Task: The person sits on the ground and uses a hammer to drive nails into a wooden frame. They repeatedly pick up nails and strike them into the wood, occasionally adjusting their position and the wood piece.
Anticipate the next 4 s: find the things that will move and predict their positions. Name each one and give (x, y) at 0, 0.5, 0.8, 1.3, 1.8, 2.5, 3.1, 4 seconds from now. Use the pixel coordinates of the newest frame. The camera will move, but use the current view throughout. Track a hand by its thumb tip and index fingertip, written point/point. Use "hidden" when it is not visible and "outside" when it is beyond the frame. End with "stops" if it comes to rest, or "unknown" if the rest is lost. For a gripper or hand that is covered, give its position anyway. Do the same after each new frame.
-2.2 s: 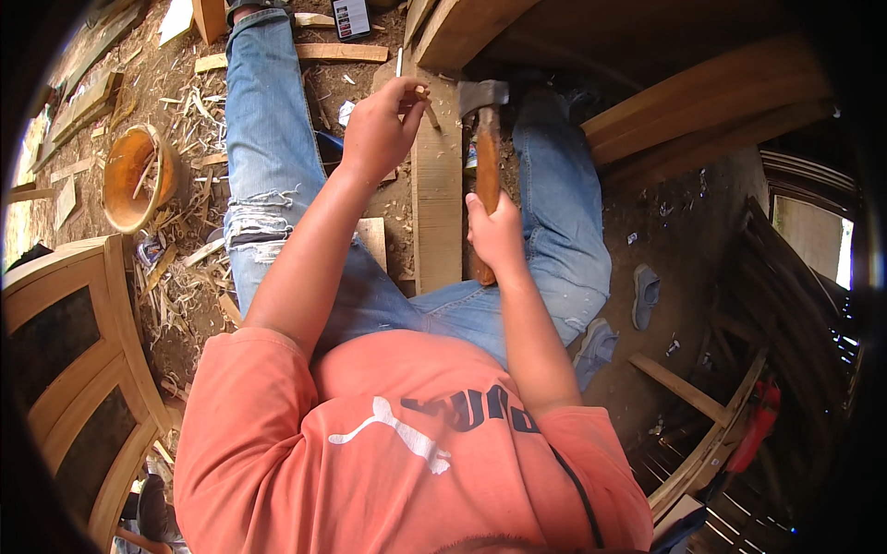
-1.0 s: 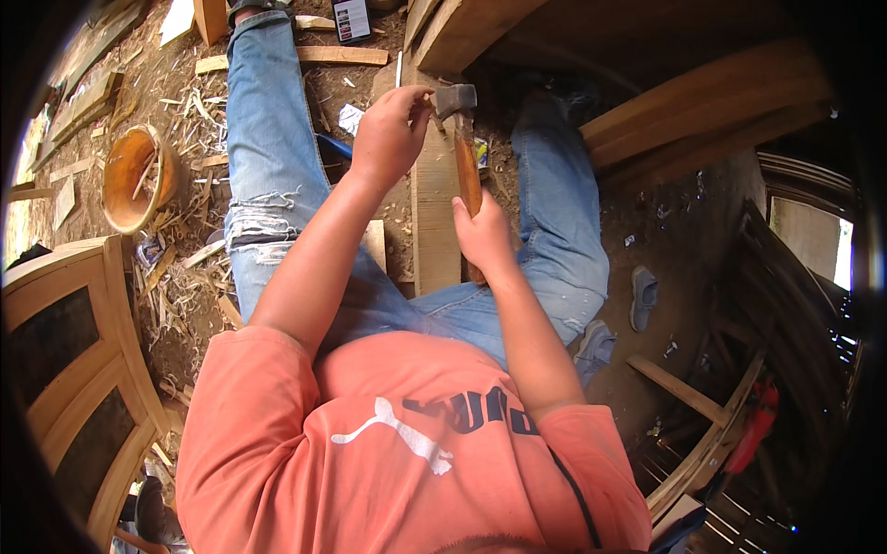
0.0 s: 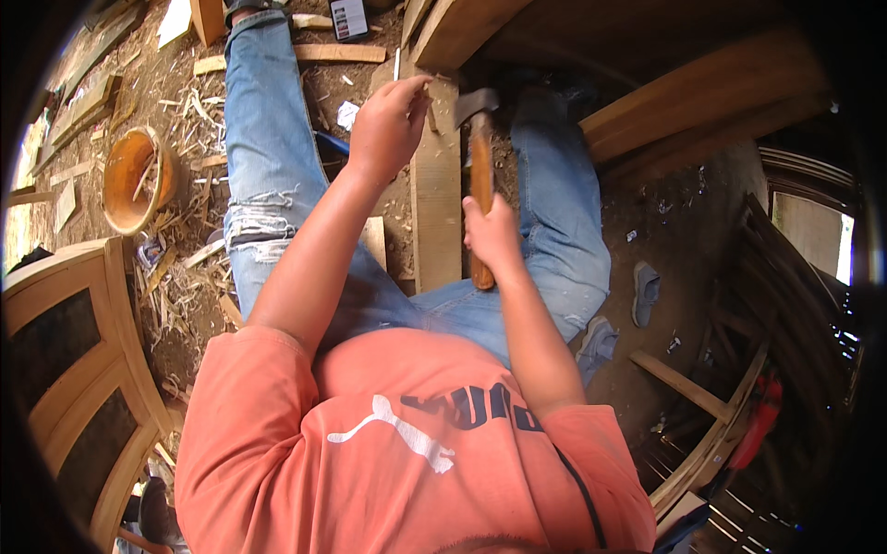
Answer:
hatchet with wooden handle: (481, 169) (472, 157) (466, 166) (483, 157) (492, 152) (466, 157) (459, 168) (458, 158)
right hand: (464, 199)/(470, 207) (456, 195)/(462, 195) (458, 197)/(463, 197) (460, 190)/(463, 197) (463, 186)/(467, 196) (455, 188)/(460, 188) (446, 194)/(452, 196) (447, 191)/(452, 190)

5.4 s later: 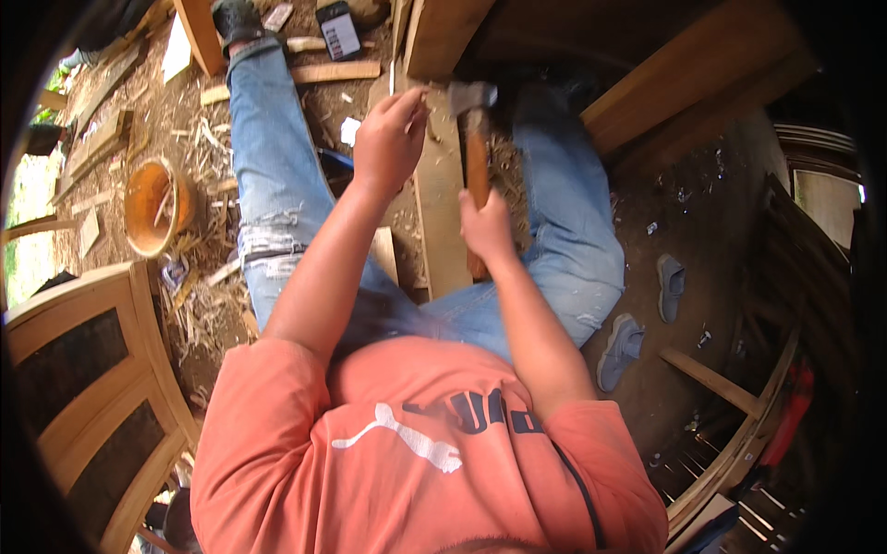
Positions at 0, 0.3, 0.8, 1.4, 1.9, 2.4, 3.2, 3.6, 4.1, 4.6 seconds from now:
hatchet with wooden handle: (477, 166) (462, 172) (460, 169) (470, 167) (459, 161) (460, 158) (466, 155) (471, 150) (454, 164) (458, 155)
thin wooden stick: (427, 118) (429, 116) (433, 116) (433, 114) (439, 99) (429, 116) (437, 114) (434, 111) (427, 118) (426, 111)
left hand: (422, 106)/(424, 86) (427, 112)/(428, 92) (429, 110)/(430, 91) (436, 102)/(420, 94) (436, 95)/(437, 73) (437, 102)/(421, 90) (438, 106)/(434, 92) (433, 103)/(428, 91) (421, 106)/(421, 96) (419, 103)/(417, 92)

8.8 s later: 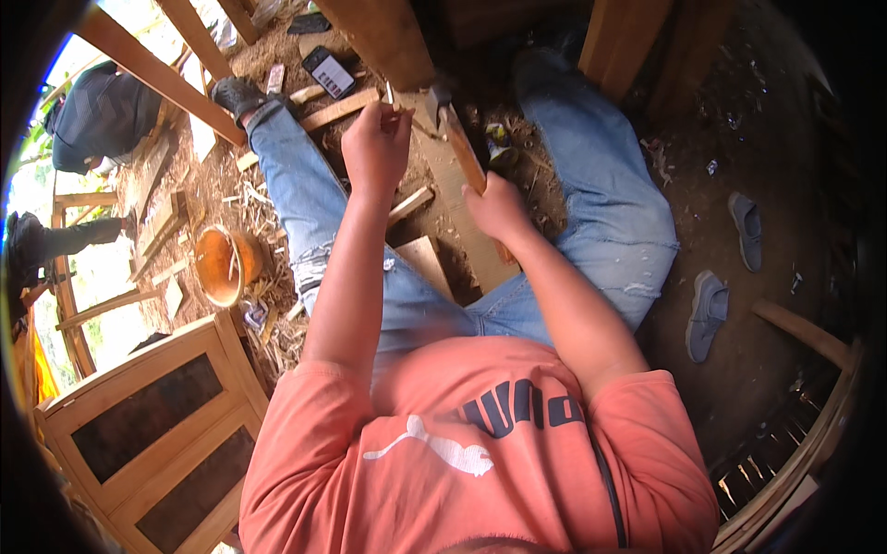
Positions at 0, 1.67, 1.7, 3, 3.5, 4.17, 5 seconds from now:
hatchet with wooden handle: (466, 155) (462, 164) (463, 160) (467, 142) (468, 139) (463, 152) (475, 139)
left hand: (409, 111)/(393, 114) (400, 110)/(383, 114) (400, 110)/(384, 114) (392, 117)/(388, 110) (410, 112)/(403, 104) (414, 114)/(407, 103) (406, 113)/(400, 102)

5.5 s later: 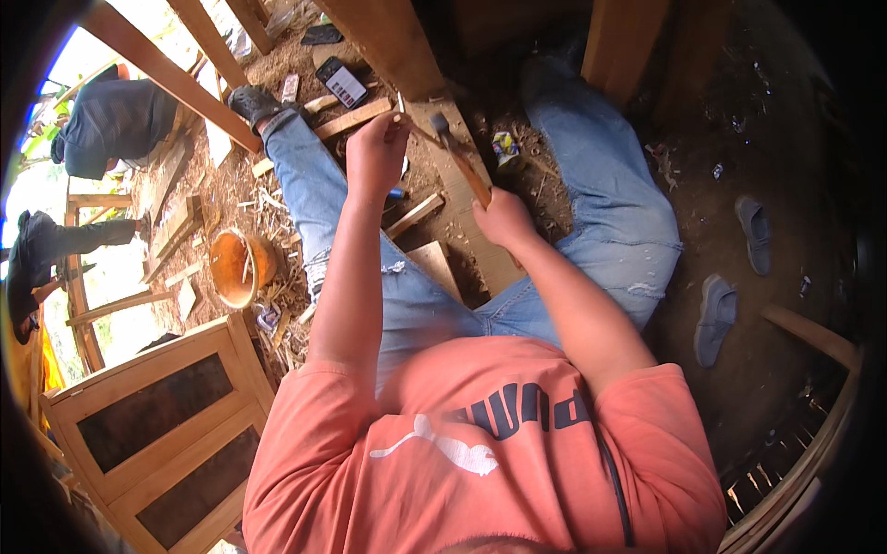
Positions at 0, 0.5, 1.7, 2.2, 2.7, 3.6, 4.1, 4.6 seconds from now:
hatchet with wooden handle: (468, 172) (467, 163) (479, 152) (474, 164) (470, 174) (472, 164) stops
left hand: (405, 127)/(403, 117) (405, 127)/(401, 118) (415, 120)/(400, 115) (430, 114)/(410, 112) (419, 124)/(409, 122) (422, 124)/(411, 124) (428, 125)/(409, 129) (432, 122)/(422, 116)

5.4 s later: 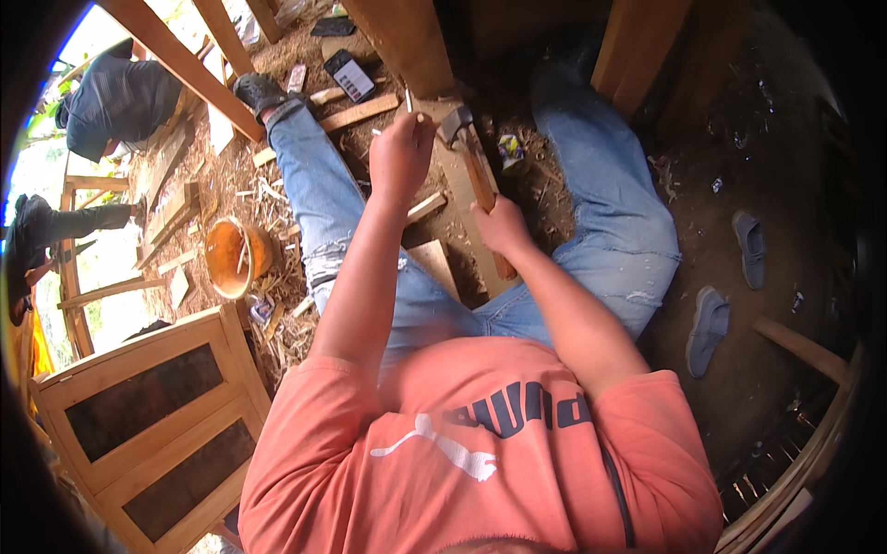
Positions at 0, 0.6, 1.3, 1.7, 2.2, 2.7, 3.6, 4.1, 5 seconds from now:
hatchet with wooden handle: (477, 175) (478, 169) (475, 173) (469, 167) (464, 177) (477, 161) (491, 169) (494, 169) (503, 150)
thin wooden stick: (435, 133) (440, 134) (436, 135) (408, 145) (403, 142) (410, 140) (404, 151) (407, 152) (397, 172)
left hand: (438, 123)/(425, 124) (438, 125)/(426, 127) (437, 130)/(424, 131) (391, 143)/(386, 144) (393, 141)/(388, 141) (390, 140)/(385, 140) (347, 169)/(350, 158) (349, 172)/(351, 158) (357, 165)/(360, 163)
right hand: (474, 202)/(482, 204) (477, 202)/(488, 204) (475, 201)/(486, 203) (471, 200)/(484, 201) (480, 207)/(491, 203) (482, 194)/(495, 195) (480, 190)/(488, 199) (483, 190)/(490, 198) (482, 177)/(488, 189)

